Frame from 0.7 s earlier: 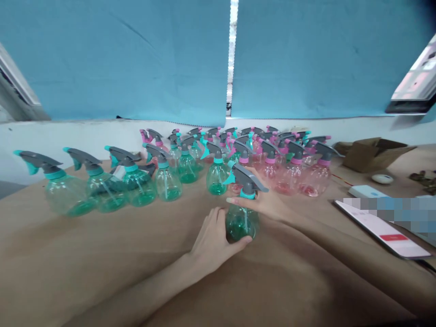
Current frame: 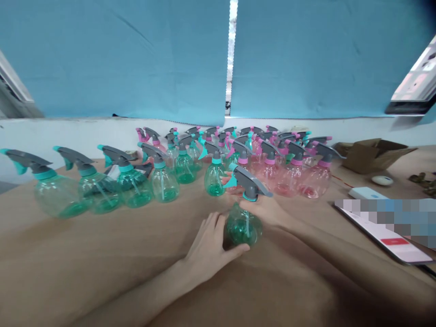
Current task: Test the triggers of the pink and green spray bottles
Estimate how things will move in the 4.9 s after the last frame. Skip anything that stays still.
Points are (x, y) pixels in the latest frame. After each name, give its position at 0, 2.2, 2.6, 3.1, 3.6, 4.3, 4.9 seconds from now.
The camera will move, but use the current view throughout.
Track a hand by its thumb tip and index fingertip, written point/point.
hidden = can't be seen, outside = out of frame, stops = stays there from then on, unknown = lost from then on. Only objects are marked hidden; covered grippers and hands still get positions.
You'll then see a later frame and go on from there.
green spray bottle: (245, 214) hidden (255, 202) stops
left hand: (247, 247)/(234, 224) (233, 228)/(232, 212) stops

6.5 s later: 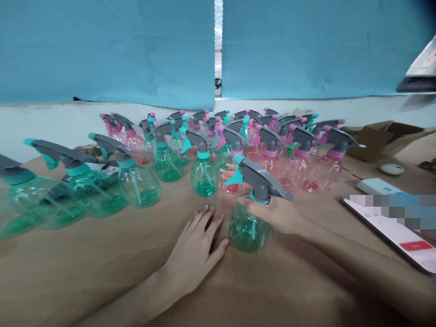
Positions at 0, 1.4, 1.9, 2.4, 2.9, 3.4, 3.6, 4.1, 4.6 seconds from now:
right hand: (242, 201)/(237, 204) (234, 198)/(232, 198) (235, 198)/(230, 197) (237, 199)/(238, 206) (244, 202)/(241, 204) (238, 198)/(232, 185) (238, 198)/(232, 192) (240, 199)/(236, 199) (238, 198)/(234, 200)

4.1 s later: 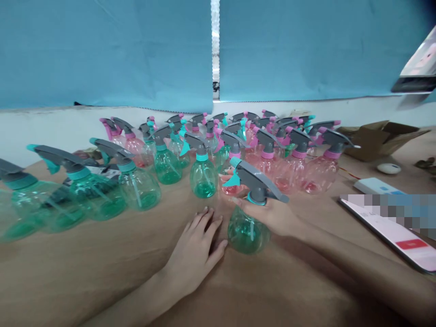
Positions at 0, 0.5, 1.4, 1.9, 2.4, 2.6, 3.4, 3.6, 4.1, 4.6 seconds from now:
right hand: (238, 200)/(235, 200) (237, 200)/(233, 201) (236, 200)/(233, 198) (235, 200)/(232, 199) (238, 201)/(233, 199) (240, 203)/(235, 202) (236, 199)/(231, 190) (237, 199)/(232, 192) (238, 198)/(232, 195) (238, 198)/(234, 196)

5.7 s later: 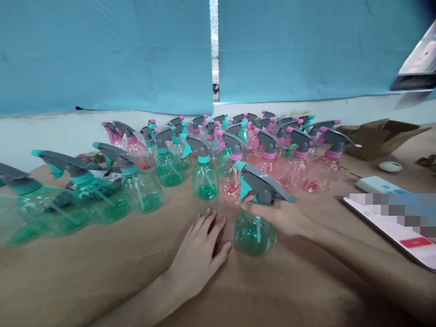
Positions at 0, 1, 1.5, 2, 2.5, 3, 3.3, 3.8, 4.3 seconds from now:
green spray bottle: (258, 216) (252, 220) (191, 208) (173, 187) (172, 181) stops
green spray bottle: (204, 171) (204, 171) (204, 171) (204, 171) (204, 171) (204, 171) (204, 171) (203, 172) (212, 200)
left hand: (228, 244)/(226, 221) (225, 247)/(222, 225) (155, 273)/(163, 251) (152, 274)/(160, 253) (152, 274)/(160, 252) (156, 270)/(165, 249) (180, 254)/(188, 239) (188, 246)/(195, 232) (188, 246)/(195, 234)
right hand: (249, 205)/(241, 197) (243, 233)/(253, 208) (181, 224)/(196, 187) (161, 195)/(177, 171) (162, 189)/(177, 165) (208, 187)/(212, 178) (207, 178)/(216, 159) (199, 184)/(210, 161) (209, 220)/(217, 187)

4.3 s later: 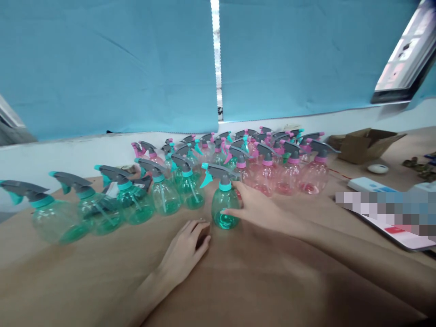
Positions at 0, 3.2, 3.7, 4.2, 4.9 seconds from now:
green spray bottle: (225, 197) (264, 202) stops
right hand: (224, 213)/(228, 188) (249, 193)/(247, 195) (250, 194)/(246, 192) (252, 195)/(249, 196) (251, 195)/(250, 197)

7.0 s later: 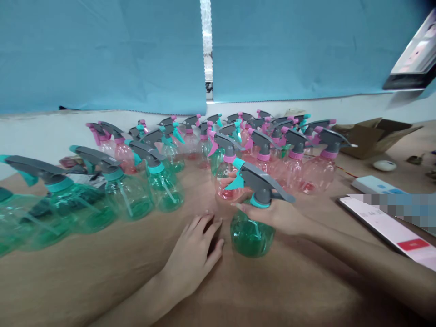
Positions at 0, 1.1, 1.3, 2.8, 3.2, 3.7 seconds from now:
right hand: (239, 203)/(233, 207) (238, 204)/(233, 199) (241, 206)/(236, 205) (241, 203)/(238, 204) (247, 209)/(244, 214) (240, 206)/(236, 210)

